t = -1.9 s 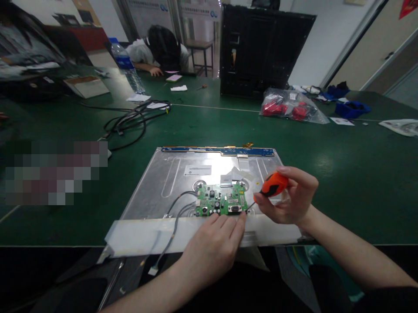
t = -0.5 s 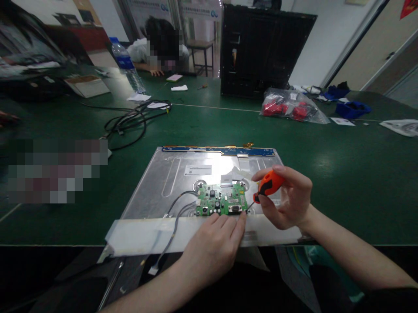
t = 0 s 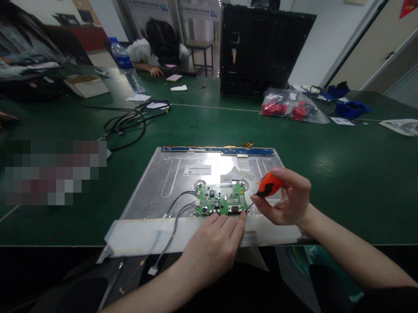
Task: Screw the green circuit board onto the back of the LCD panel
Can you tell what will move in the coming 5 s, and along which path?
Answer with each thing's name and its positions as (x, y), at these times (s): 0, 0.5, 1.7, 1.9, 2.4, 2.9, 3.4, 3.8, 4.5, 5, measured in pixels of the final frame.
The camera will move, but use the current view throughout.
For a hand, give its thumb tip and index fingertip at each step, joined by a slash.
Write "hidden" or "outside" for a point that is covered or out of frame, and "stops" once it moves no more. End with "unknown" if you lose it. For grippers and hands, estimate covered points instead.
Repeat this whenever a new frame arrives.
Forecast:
right hand: (253, 196)/(274, 170) (257, 197)/(275, 168) (256, 201)/(273, 169) (250, 199)/(275, 171) (258, 197)/(272, 161) (261, 201)/(276, 170) (253, 196)/(280, 167) (255, 195)/(274, 167) (259, 197)/(278, 167) (251, 197)/(271, 172)

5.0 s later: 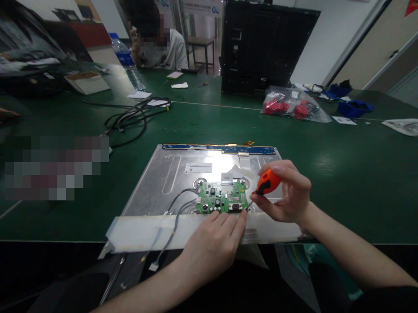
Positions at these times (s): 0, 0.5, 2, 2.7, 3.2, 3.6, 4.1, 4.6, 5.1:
right hand: (252, 195)/(274, 170) (256, 192)/(279, 167) (260, 196)/(280, 166) (254, 197)/(279, 164) (258, 192)/(277, 155) (259, 191)/(279, 163) (251, 197)/(283, 169) (260, 192)/(275, 161) (250, 201)/(275, 165)

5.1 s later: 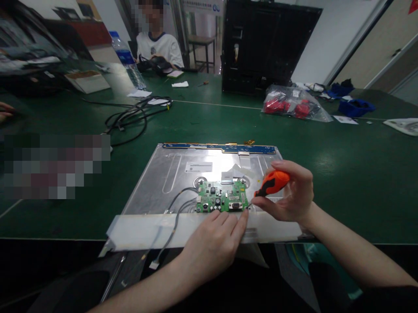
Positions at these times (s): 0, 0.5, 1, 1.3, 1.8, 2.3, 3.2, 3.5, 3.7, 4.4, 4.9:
right hand: (250, 200)/(276, 164) (259, 192)/(277, 151) (260, 190)/(277, 162) (261, 191)/(274, 160) (252, 196)/(275, 163) (260, 191)/(273, 150) (251, 191)/(275, 155) (250, 194)/(278, 159) (252, 192)/(277, 160) (253, 193)/(277, 157) (255, 193)/(274, 160)

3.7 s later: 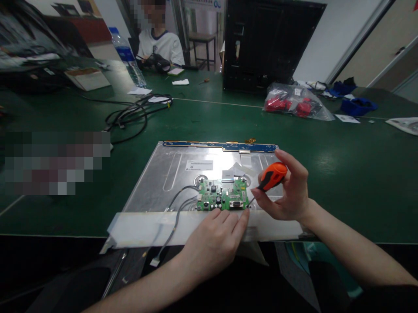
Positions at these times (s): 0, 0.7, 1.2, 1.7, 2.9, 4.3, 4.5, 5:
right hand: (253, 191)/(279, 158) (254, 191)/(280, 154) (256, 191)/(277, 157) (259, 193)/(277, 158) (255, 190)/(285, 149) (251, 189)/(274, 149) (255, 189)/(281, 151) (252, 195)/(275, 157)

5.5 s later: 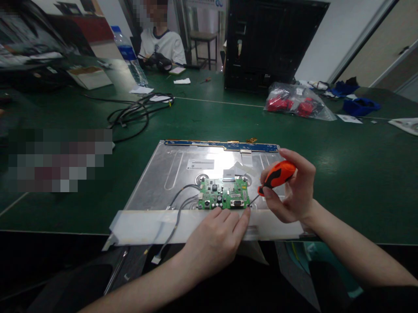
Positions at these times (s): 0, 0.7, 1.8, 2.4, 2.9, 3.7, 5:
right hand: (263, 190)/(282, 153) (261, 188)/(278, 154) (256, 189)/(279, 150) (254, 191)/(282, 149) (254, 193)/(280, 154) (260, 190)/(282, 155) (252, 191)/(279, 151)

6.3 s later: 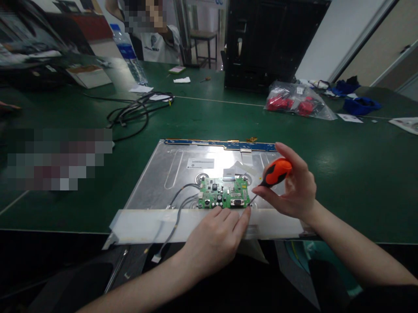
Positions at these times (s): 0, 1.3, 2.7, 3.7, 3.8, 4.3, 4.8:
right hand: (251, 192)/(277, 148) (259, 191)/(274, 149) (257, 190)/(270, 151) (259, 188)/(286, 144) (265, 187)/(290, 144) (260, 189)/(284, 155) (253, 190)/(284, 155)

